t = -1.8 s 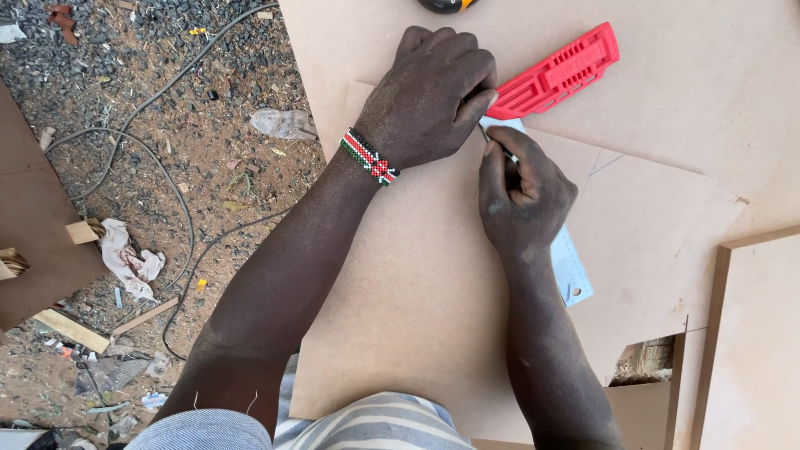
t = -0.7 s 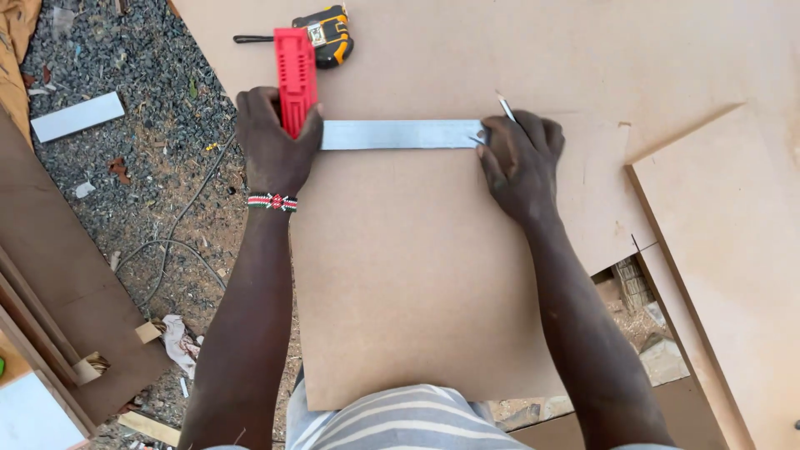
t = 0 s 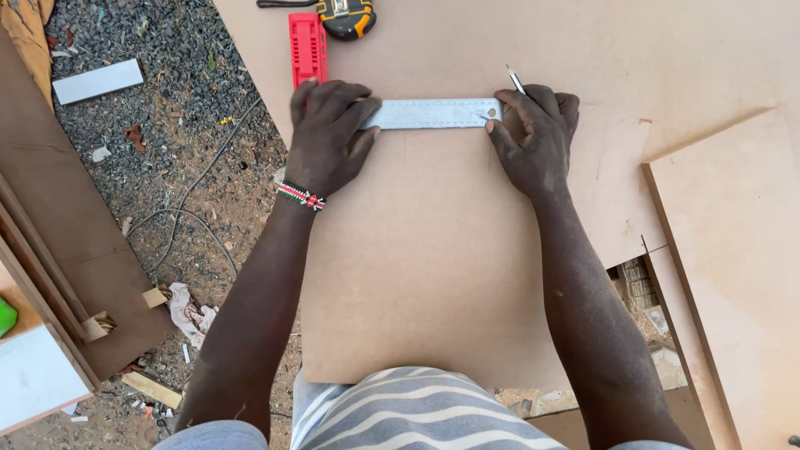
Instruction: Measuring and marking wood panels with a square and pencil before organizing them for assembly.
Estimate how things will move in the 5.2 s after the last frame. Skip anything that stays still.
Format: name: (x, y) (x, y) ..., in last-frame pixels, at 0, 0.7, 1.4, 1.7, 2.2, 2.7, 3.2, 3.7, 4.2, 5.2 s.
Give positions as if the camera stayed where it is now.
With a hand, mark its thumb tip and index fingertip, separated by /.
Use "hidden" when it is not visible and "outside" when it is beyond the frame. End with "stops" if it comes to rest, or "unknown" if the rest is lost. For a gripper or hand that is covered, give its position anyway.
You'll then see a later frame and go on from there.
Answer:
try square with red handle: (381, 112) (385, 107) (393, 106) (390, 108) (391, 109) (392, 108) (393, 108) (389, 104) (503, 95) outside
pencil: (516, 82) (520, 78) (545, 103) (439, 145) (420, 132) (510, 137) (468, 133) (475, 137) (584, 181) (644, 203)
black and yellow tape measure: (346, 15) (346, 15) (346, 15) (346, 15) (346, 15) (346, 15) (346, 15) (346, 15) (346, 15) (250, 53)
left hand: (373, 123)/(374, 96) (382, 116)/(389, 86) (380, 114)/(392, 84) (381, 114)/(390, 86) (380, 115)/(389, 86) (381, 115)/(390, 87) (382, 116)/(390, 86) (385, 127)/(386, 82) (510, 114)/(516, 77) (265, 34)/(244, 41)
right hand: (491, 118)/(497, 96) (488, 116)/(498, 96) (545, 110)/(535, 93) (443, 151)/(446, 148) (424, 138)/(426, 131) (511, 141)/(510, 140) (469, 138)/(471, 135) (479, 144)/(483, 138) (557, 203)/(566, 181) (610, 227)/(618, 206)

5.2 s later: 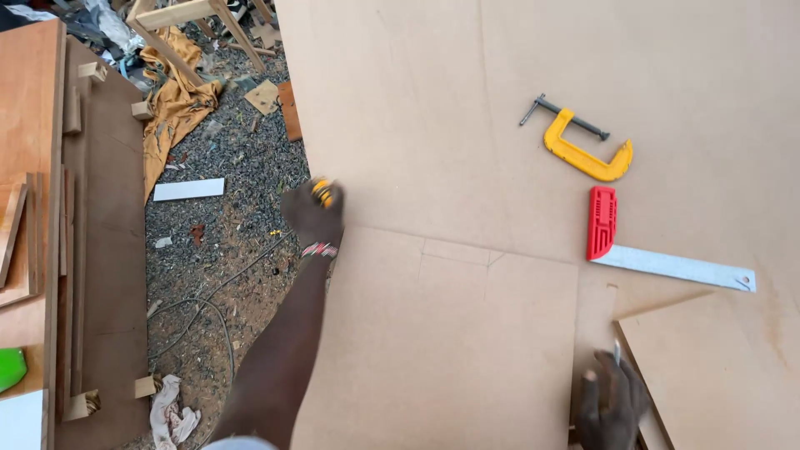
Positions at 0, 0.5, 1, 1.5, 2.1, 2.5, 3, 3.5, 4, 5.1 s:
pencil: (616, 354) (629, 358) (599, 270) (572, 190) (575, 165) (557, 195) (534, 265) (583, 424) outside outside
black and yellow tape measure: (324, 194) (303, 223) (298, 186) (294, 86) (300, 70) (274, 205) (262, 271) outside outside outside
square MDF panel: (444, 356) (444, 356) (444, 356) (444, 356) (444, 356) (444, 356) (405, 216) (432, 363) outside (456, 428)
left hand: (337, 184)/(321, 186) (290, 209)/(307, 219) (310, 150)/(314, 159) (283, 75)/(288, 85) (292, 60)/(288, 81) (293, 188)/(305, 181) (307, 250)/(304, 251) (326, 422)/(322, 424) outside (333, 445)/(329, 421)
right hand: (589, 371)/(595, 353) (614, 376)/(610, 351) unknown

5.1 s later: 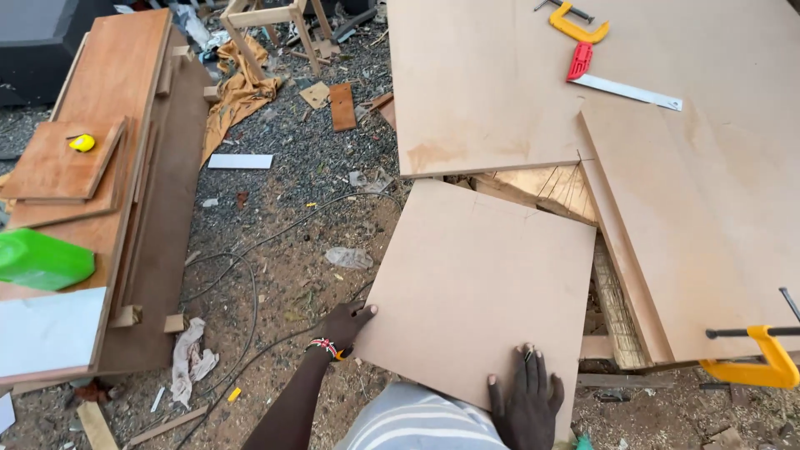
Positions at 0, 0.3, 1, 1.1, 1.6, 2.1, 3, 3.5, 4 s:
pencil: (528, 356) (519, 340) (511, 304) (511, 308) (506, 302) (526, 239) (578, 302) (542, 341) (573, 250)
black and yellow tape measure: (340, 352) (340, 333) (341, 289) (344, 292) (334, 282) (366, 224) (348, 302) (323, 379) (379, 382)
square MDF panel: (481, 297) (486, 277) (483, 244) (484, 245) (482, 243) (495, 202) (473, 247) (449, 273) (464, 260)
left hand: (376, 307)/(370, 303) (376, 283)/(368, 280) (377, 256)/(371, 271) (376, 257)/(367, 274) (373, 250)/(370, 264) (401, 194)/(383, 216) (388, 272)/(375, 295) (374, 347)/(363, 369) (409, 346)/(415, 367)
right hand: (492, 379)/(524, 348) (493, 356)/(513, 333) (490, 328)/(507, 301) (489, 327)/(506, 301) (488, 316)/(503, 293) (507, 254)/(521, 234) (527, 293)/(570, 289) (481, 323)/(534, 331) (529, 260)/(564, 246)

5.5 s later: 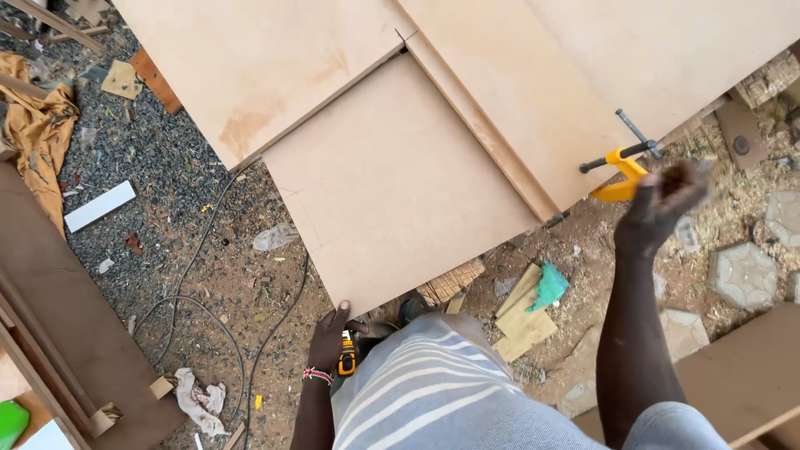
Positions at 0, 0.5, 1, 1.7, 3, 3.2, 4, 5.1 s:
black and yellow tape measure: (346, 356) (388, 396) (464, 355) (471, 312) (468, 302) (474, 298) (565, 288) (731, 370)
square MDF panel: (398, 185) (406, 189) (406, 189) (398, 191) (394, 185) (398, 183) (418, 176) (418, 176)
yellow C-clamp: (624, 174) (626, 175) (625, 172) (659, 106) outside outside outside outside
left hand: (346, 302)/(365, 328) (370, 349)/(386, 356) (442, 312)/(422, 321) (446, 281)/(432, 267) (437, 293)/(432, 258) (446, 276)/(435, 272) (530, 258)/(527, 266) (691, 362)/(691, 362)
right hand: (651, 177)/(674, 166) (618, 170)/(619, 189) (621, 166)/(632, 178) (654, 100)/(653, 117) outside/(616, 4) outside/(612, 3) outside/(599, 4) outside

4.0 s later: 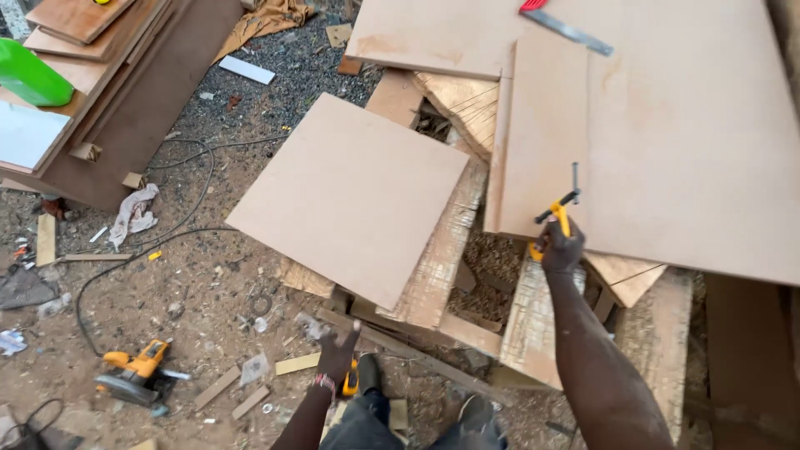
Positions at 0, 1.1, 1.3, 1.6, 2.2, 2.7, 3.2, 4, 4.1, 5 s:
black and yellow tape measure: (350, 378) outside outside outside outside outside outside hidden hidden (551, 294)
yellow C-clamp: (556, 225) (578, 200) (606, 221) (632, 287) (619, 286) (636, 286) (625, 311) (592, 323) (592, 323) (615, 332)
left hand: (356, 331)/(349, 335) outside unknown
right hand: (552, 213)/(548, 224) (567, 205)/(565, 206) (596, 225)/(593, 220) (619, 283)/(617, 284) (605, 286)/(602, 289) (617, 292)/(620, 291) (612, 316)/(608, 310) (578, 325)/(574, 316) (575, 328)/(572, 321) (600, 325)/(591, 330)

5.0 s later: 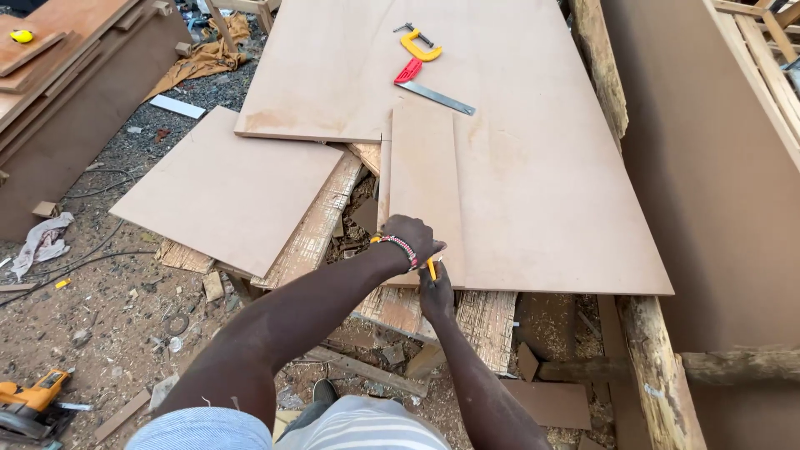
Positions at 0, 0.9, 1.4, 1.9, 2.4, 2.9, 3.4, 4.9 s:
black and yellow tape measure: (378, 240) (464, 265) (422, 248) (389, 274) (386, 300) (426, 294) (443, 227) (370, 204)
square MDF panel: (230, 190) (230, 190) (230, 190) (230, 190) (230, 190) (230, 190) (230, 190) (249, 198)
yellow C-clamp: (431, 267) (429, 268) (427, 268) (426, 262) (436, 325) (481, 388) (474, 397) (311, 303)
left hand: (443, 246)/(422, 243) (458, 228)/(464, 233) (447, 229)/(439, 224) (409, 251)/(410, 261) (444, 306)/(418, 281) (455, 261)/(446, 289) (436, 236)/(423, 225) (263, 277)/(260, 288)
right hand: (421, 264)/(418, 271) (416, 267)/(414, 267) (416, 265)/(417, 273) (419, 263)/(419, 274) (432, 320)/(432, 326) (477, 386)/(475, 386) (468, 395)/(464, 411) (301, 328)/(306, 316)

